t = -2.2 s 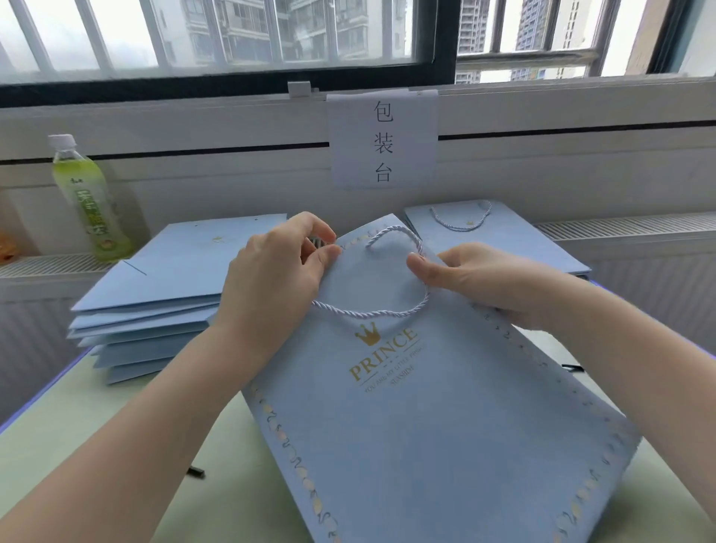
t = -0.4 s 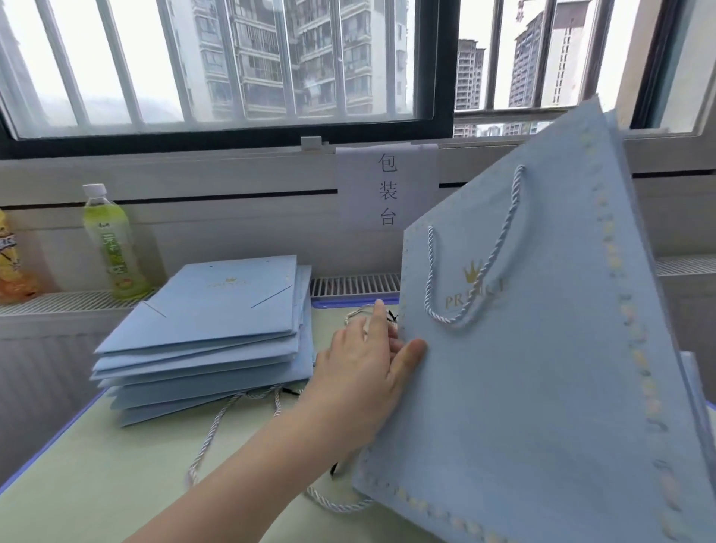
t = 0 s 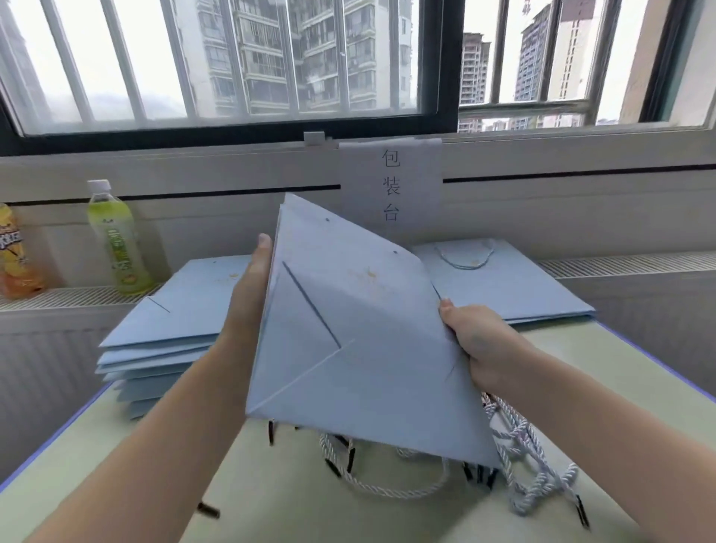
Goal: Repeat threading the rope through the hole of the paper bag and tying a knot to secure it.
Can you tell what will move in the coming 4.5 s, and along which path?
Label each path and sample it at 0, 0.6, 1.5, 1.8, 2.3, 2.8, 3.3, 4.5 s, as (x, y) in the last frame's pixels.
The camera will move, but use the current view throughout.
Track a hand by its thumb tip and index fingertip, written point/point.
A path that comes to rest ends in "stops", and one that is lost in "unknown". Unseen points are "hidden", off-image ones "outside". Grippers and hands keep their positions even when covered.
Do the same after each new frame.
light blue paper bag: (364, 336) (343, 367) (360, 389) (376, 412) (482, 474) (485, 478) (485, 478) (465, 477)
twisted rope with black tips: hidden (487, 400) (477, 360) (482, 274) (418, 270) (433, 352) (399, 295) (387, 363)
left hand: (277, 235)/(316, 269) (287, 286)/(291, 297) (309, 295)/(318, 308) (307, 298)/(322, 319) (350, 357)/(348, 357) (399, 293)/(428, 310) (353, 306)/(367, 307) (368, 335)/(373, 319)
right hand: (436, 301)/(419, 325) (456, 408)/(452, 365) (464, 334)/(476, 350) (502, 227)/(489, 227) (424, 256)/(408, 252) (423, 262)/(414, 268) (489, 255)/(483, 240) (399, 344)/(388, 344)

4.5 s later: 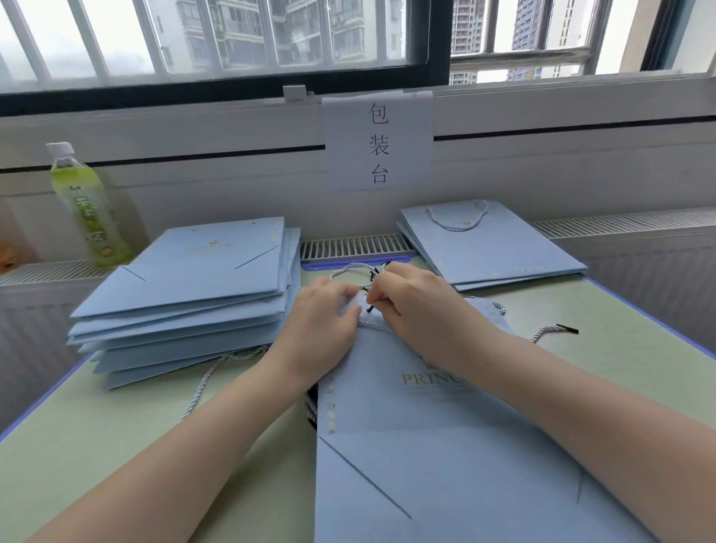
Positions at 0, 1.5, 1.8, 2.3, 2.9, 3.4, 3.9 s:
light blue paper bag: (453, 431) (451, 442) (458, 434) (452, 440) (452, 444) (385, 438) (388, 438)
twisted rope with black tips: (375, 325) (367, 340) (384, 282) (416, 249) (379, 255) (398, 270) (397, 323)
left hand: (355, 298)/(360, 281) (348, 251)/(329, 313) (356, 257)/(329, 304) (354, 292)/(329, 312) (359, 234)/(371, 280) (377, 302)/(352, 332) (388, 285)/(394, 261)
right hand: (388, 306)/(376, 306) (356, 301)/(364, 297) (402, 229)/(389, 227) (432, 231)/(425, 233) (407, 249)/(405, 258) (425, 236)/(420, 226) (368, 287)/(372, 285)

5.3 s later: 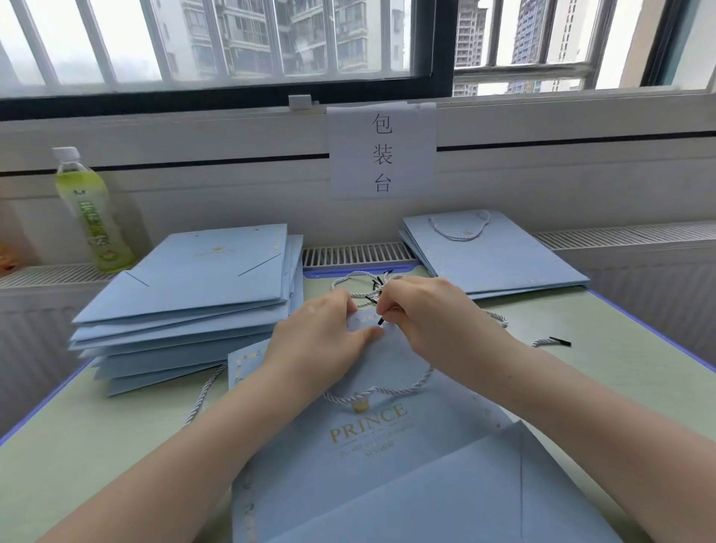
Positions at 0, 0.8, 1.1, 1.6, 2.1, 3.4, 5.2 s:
light blue paper bag: (392, 453) (396, 461) (395, 461) (377, 462) (366, 463) (380, 454) (445, 272)
twisted rope with black tips: (392, 391) (379, 388) (380, 386) (372, 397) (360, 417) (363, 385) (429, 239)
left hand: (381, 317)/(354, 312) (371, 310)/(372, 315) (371, 307)/(373, 314) (354, 271)/(323, 307) (354, 283)/(348, 317) (360, 283)/(313, 309) (347, 274)/(338, 270)
right hand: (389, 307)/(378, 308) (382, 304)/(378, 308) (379, 315)/(378, 321) (360, 318)/(358, 318) (352, 330)/(350, 323) (387, 291)/(398, 294) unknown

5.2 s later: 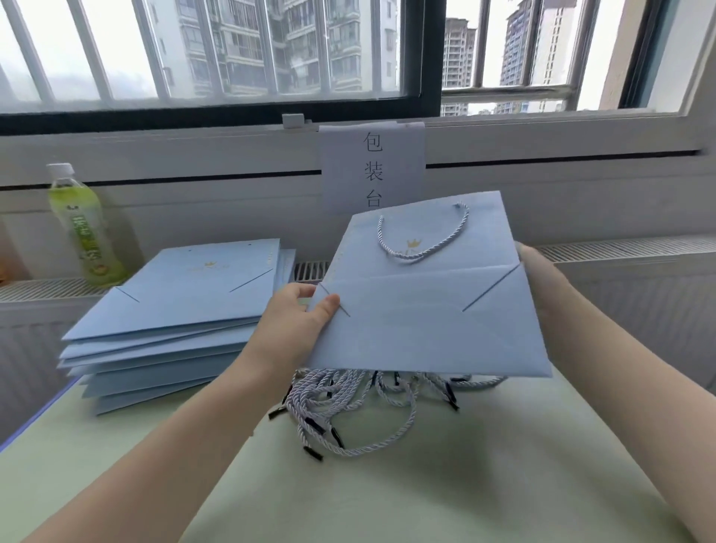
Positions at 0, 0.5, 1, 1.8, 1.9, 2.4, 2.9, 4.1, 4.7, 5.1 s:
light blue paper bag: (431, 289) (351, 248) (349, 246) (392, 231) (434, 223) (466, 256) (453, 264) stops
light blue paper bag: (188, 287) (188, 287) (188, 287) (188, 287) (188, 287) (188, 287) (188, 287) (179, 286) (179, 286) (271, 304)
twisted rope with black tips: hidden hidden hidden hidden hidden hidden hidden (367, 332) (384, 315) hidden

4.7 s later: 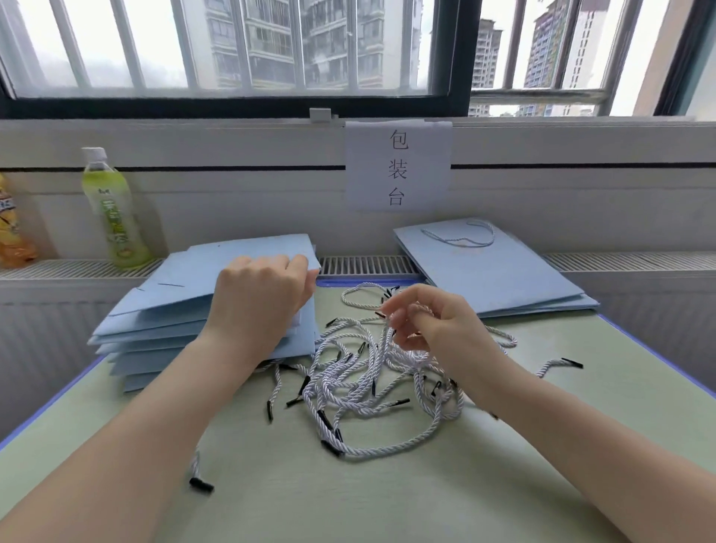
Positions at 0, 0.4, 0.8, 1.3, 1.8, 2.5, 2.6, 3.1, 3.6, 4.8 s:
light blue paper bag: (213, 272) (305, 294) (375, 322) (385, 324) (421, 410) (467, 462) (467, 462) (467, 462) (465, 461) (455, 466)
twisted rope with black tips: (408, 313) hidden hidden hidden (501, 294) (395, 336) (390, 330) (398, 289) (487, 422) (466, 422)
left hand: (308, 261)/(280, 290) (422, 305)/(415, 320) (358, 281)/(364, 273) (288, 256)/(287, 253) (332, 297)/(331, 262) (391, 301)/(393, 313) (394, 300)/(393, 313) (366, 298)/(378, 296) (388, 329)/(384, 316) (358, 273)/(354, 317)
right hand: (412, 315)/(381, 317) (433, 262)/(414, 284) (446, 290)/(428, 276) (468, 275)/(451, 268) (491, 233)/(471, 225) (402, 297)/(387, 300) (407, 294)/(390, 295) (416, 280)/(401, 280) (406, 311)/(400, 316) (371, 327)/(367, 325)

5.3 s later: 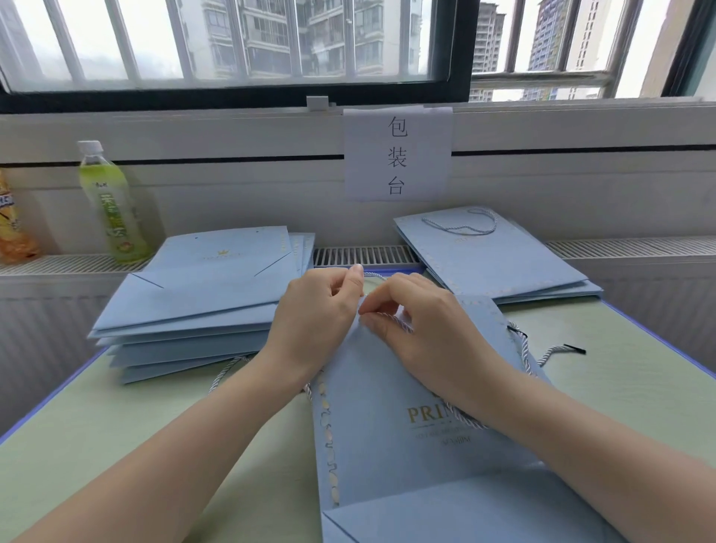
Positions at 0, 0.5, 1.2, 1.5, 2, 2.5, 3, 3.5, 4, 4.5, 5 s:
light blue paper bag: (447, 448) (446, 444) (438, 453) (446, 449) (433, 443) (445, 449) (445, 449) (434, 449) (426, 462) stops
twisted rope with black tips: (464, 416) (468, 413) (459, 418) (456, 389) (410, 267) (384, 276) (416, 346) (434, 381) (398, 414) (387, 405) (383, 410)
left hand: (359, 258)/(342, 302) (369, 290)/(357, 307) (362, 276)/(351, 317) (366, 272)/(346, 314) (334, 284)/(300, 304) (408, 284)/(402, 287) (404, 294)/(412, 320) (394, 304)/(388, 289) (378, 325)/(363, 334) (378, 321)/(374, 335) (385, 316)/(372, 330)
right hand: (361, 314)/(361, 311) (370, 306)/(372, 305) (357, 318)/(361, 315) (376, 299)/(374, 298) (464, 226)/(454, 221) (393, 274)/(382, 270) (437, 281)/(414, 287) (420, 269)/(412, 262) (402, 313)/(390, 309) (372, 324)/(376, 321) (368, 338)/(376, 337)

